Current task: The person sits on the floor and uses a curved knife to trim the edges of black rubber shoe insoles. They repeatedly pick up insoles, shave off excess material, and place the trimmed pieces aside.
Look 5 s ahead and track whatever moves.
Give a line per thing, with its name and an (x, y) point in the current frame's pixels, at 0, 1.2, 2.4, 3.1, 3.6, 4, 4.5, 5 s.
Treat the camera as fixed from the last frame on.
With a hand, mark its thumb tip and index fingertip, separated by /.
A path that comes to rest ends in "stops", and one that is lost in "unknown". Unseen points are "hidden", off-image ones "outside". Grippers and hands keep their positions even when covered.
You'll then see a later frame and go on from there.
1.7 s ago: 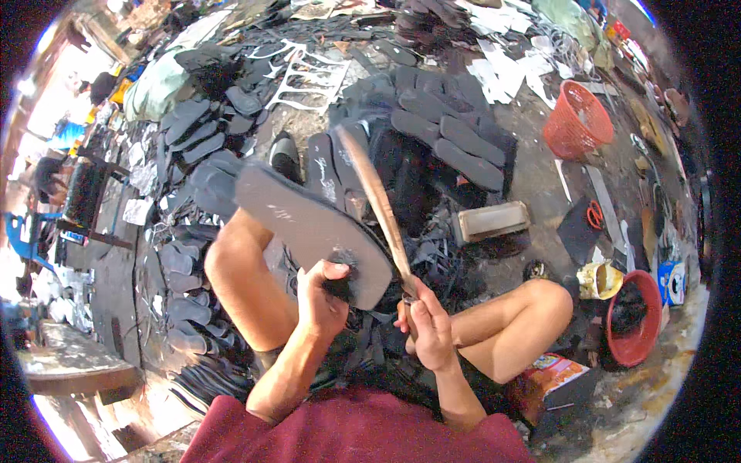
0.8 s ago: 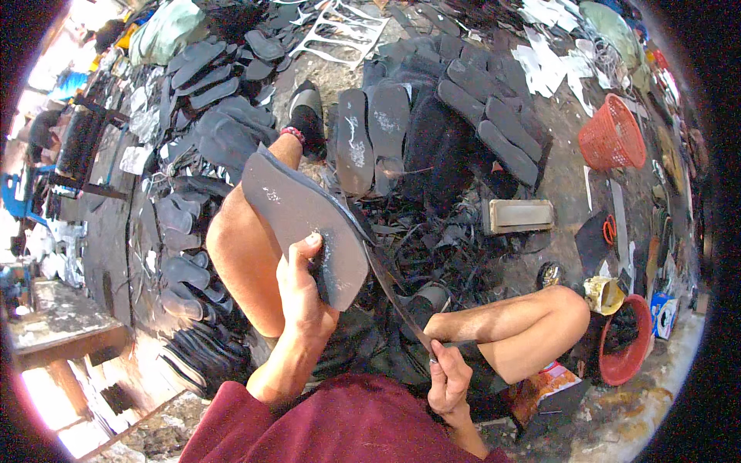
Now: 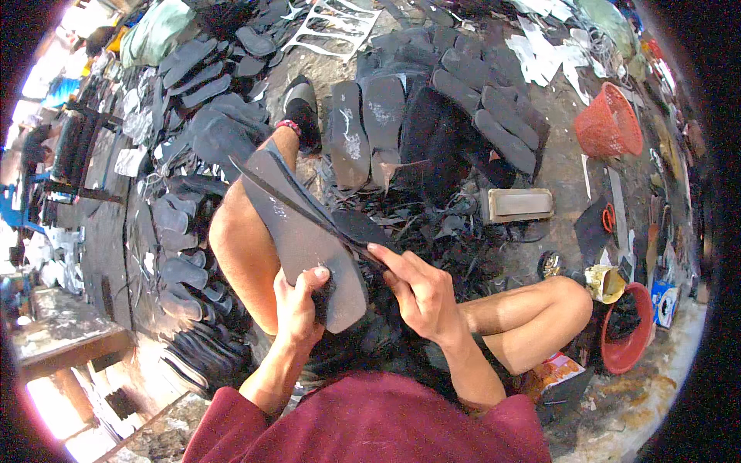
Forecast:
curved knife with wooden handle: (330, 229) (341, 283) (417, 249) (504, 186) (505, 156) (416, 221) (490, 227) (466, 227)
black rubber insole: (303, 237) (308, 336) (328, 198) (387, 211) (392, 229) (148, 195) hidden hidden
black rubber insole: (361, 228) (361, 228) (361, 228) (361, 228) (361, 228) (361, 228) (372, 245) (311, 268)
left hand: (324, 272)/(318, 250) (282, 281)/(295, 261) (350, 216)/(345, 191) (370, 296)/(357, 248) (372, 321)/(309, 253) (179, 205)/(155, 212) (206, 250)/(183, 232) (270, 254)/(276, 220)
right hand: (392, 274)/(377, 243) (394, 319)/(380, 294) (441, 314)/(449, 278) (452, 245)/(465, 207) (463, 210)/(459, 193) (399, 281)/(411, 274) (434, 292)/(457, 271) (442, 298)/(449, 275)

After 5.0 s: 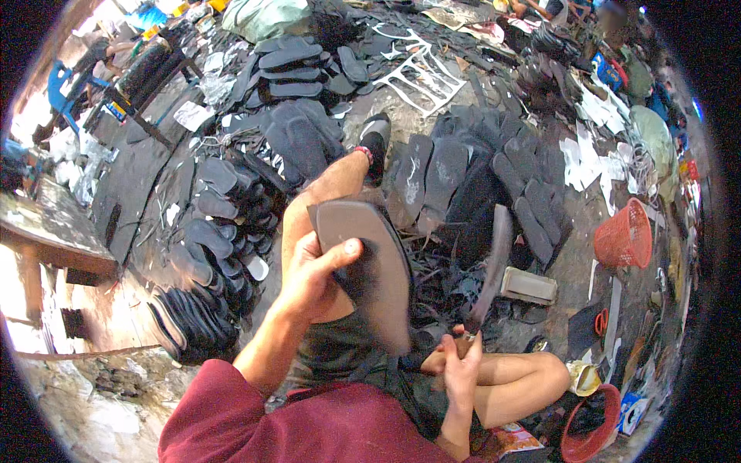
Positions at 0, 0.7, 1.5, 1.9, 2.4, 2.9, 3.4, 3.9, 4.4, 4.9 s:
curved knife with wooden handle: (486, 289) (394, 298) (488, 197) (450, 303) (410, 266) (398, 192) (391, 331) (365, 272) (424, 221) (502, 268)
black rubber insole: (370, 272) (364, 305) (396, 210) (413, 227) (383, 252) (404, 289) (352, 319) (359, 302) (373, 308) (441, 209)
left hand: (359, 245)/(364, 223) (368, 282)/(374, 271) (384, 254)/(410, 223) (422, 245)/(413, 223) (393, 290)/(380, 254) (388, 309)/(388, 265) (360, 276)/(369, 272) (373, 300)/(378, 291) (343, 264)/(383, 246) (480, 211)/(466, 192)
right hand: (448, 341)/(460, 324) (429, 340)/(430, 317) (489, 295)/(490, 270) (454, 365)/(461, 345) (436, 326)/(440, 301) (420, 262)/(423, 238) (413, 368)/(419, 347) (434, 292)/(421, 255) (468, 285)/(455, 266) (493, 304)/(515, 276)

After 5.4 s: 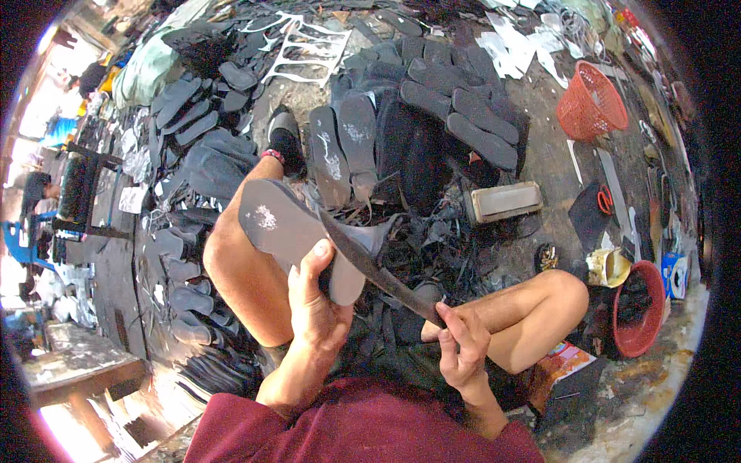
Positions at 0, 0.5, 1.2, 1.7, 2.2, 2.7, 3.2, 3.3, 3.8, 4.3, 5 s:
curved knife with wooden handle: (388, 281) (385, 306) (285, 209) (439, 212) (652, 203) (510, 207) (521, 256) (512, 238) (489, 211) (529, 188) (540, 324)
black rubber insole: (299, 240) (292, 253) (296, 275) (145, 282) hidden hidden hidden hidden hidden hidden hidden
black rubber insole with white markings: (482, 141) (482, 141) (482, 141) (482, 141) (482, 141) (482, 141) (482, 141) (485, 144) (415, 116) (368, 292) (269, 201)
plain black rubber insole: (485, 116) (485, 116) (485, 116) (485, 116) (485, 116) (485, 116) (485, 116) (493, 118) (423, 88) (411, 260) (313, 139)
left hand: (320, 244)/(331, 229) (310, 272)/(321, 255) (341, 332)/(334, 301) (191, 303)/(167, 288) (181, 255)/(188, 266) (283, 121)/(284, 97) (468, 148)/(456, 110) (475, 138)/(449, 116) (383, 100)/(378, 105) (362, 267)/(349, 239) (289, 204)/(271, 184)
right hand: (439, 331)/(438, 307) (437, 341)/(432, 320) (333, 249)/(320, 219) (446, 237)/(438, 237) (645, 247)/(640, 235) (517, 233)/(517, 232) (513, 285)/(512, 288) (506, 275)/(504, 277) (491, 242)/(491, 244) (521, 216)/(535, 200) (529, 345)/(538, 315)

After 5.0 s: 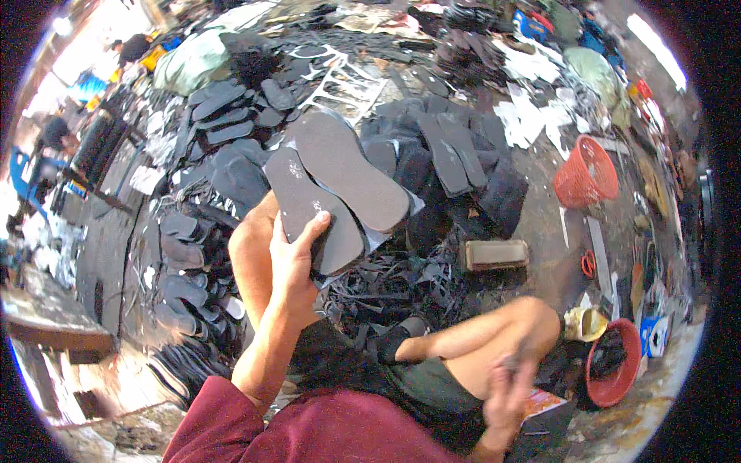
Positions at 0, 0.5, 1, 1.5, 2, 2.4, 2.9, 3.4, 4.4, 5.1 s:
curved knife with wooden handle: (515, 353) (388, 322) (331, 266) (319, 205) (360, 249) (362, 338) (305, 289) (370, 189) (330, 264) (294, 280)
black rubber insole with white markings: (310, 211) (312, 258) (304, 262) (317, 262) (316, 314) (294, 341) (297, 338) (294, 228) (309, 256) (308, 319)
plain black rubber insole: (351, 171) (357, 223) (356, 243) (375, 236) (424, 253) stops
left hand: (327, 216)/(310, 198) (326, 264)/(306, 246) (326, 285)/(298, 257) (336, 295)/(311, 262) (297, 263)/(306, 255) (286, 278)/(304, 279) (311, 309)/(316, 296) (320, 297)/(299, 235) (317, 288)/(324, 270) (283, 278)/(295, 270)
right hand: (505, 369)/(513, 346) (422, 371)/(419, 353) (386, 323)/(384, 312) (345, 237)/(352, 213) (367, 341)/(376, 297) (395, 364)/(392, 348) (371, 298)/(349, 280) (407, 286)/(400, 253) (368, 307)/(365, 281) (356, 323)/(347, 296)

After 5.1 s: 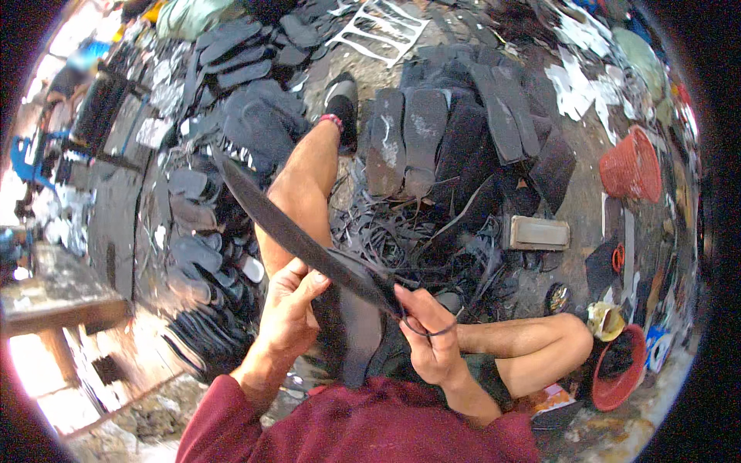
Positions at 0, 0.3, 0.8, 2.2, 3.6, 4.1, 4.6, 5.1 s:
curved knife with wooden handle: (330, 264) (401, 328) (346, 307) (526, 266) (433, 267) (502, 217) (546, 225) (514, 207)
black rubber insole with white markings: (350, 322) (350, 338) (341, 324) (446, 409) (377, 213) (413, 310) (223, 221) (177, 348)
left hand: (318, 269)/(333, 256) (331, 294)/(341, 285) (318, 289)/(324, 282) (448, 399)/(474, 382) (416, 280)/(400, 237) (397, 253)/(389, 219) (271, 301)/(220, 264) (195, 355)/(184, 359)
right hand: (402, 319)/(395, 288) (441, 352)/(436, 330) (413, 333)/(404, 303) (518, 303)/(501, 287) (466, 319)/(466, 294) (445, 292)/(452, 252) (514, 237)/(508, 219) (488, 207)/(488, 208)

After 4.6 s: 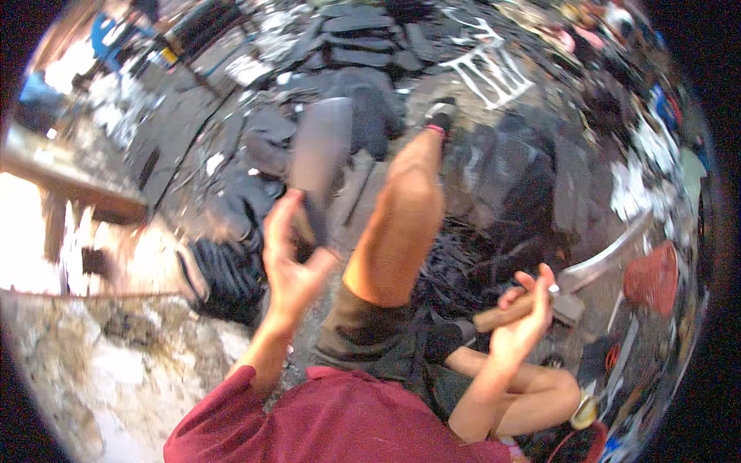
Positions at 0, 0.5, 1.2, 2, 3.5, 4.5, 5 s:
curved knife with wooden handle: (573, 278) (544, 266) (572, 296) (438, 337) (395, 239) (460, 325) (447, 232)
black rubber insole with white markings: (317, 168) (179, 274) hidden hidden hidden hidden hidden
plain black rubber insole: hidden hidden (509, 288) (390, 305) (394, 288) (457, 218) (427, 241)
left hand: (327, 256)/(294, 203) (194, 287)/(181, 287) (486, 277)/(463, 206) (400, 248)/(408, 241) (395, 285)/(402, 271) (474, 241)/(469, 239) (437, 291)/(425, 267)
right hand: (547, 278)/(545, 264) (523, 258)/(521, 259) (509, 311)/(521, 314) (452, 383)/(465, 361) (465, 273)/(447, 239) (462, 382)/(475, 364) (467, 293)/(473, 267)

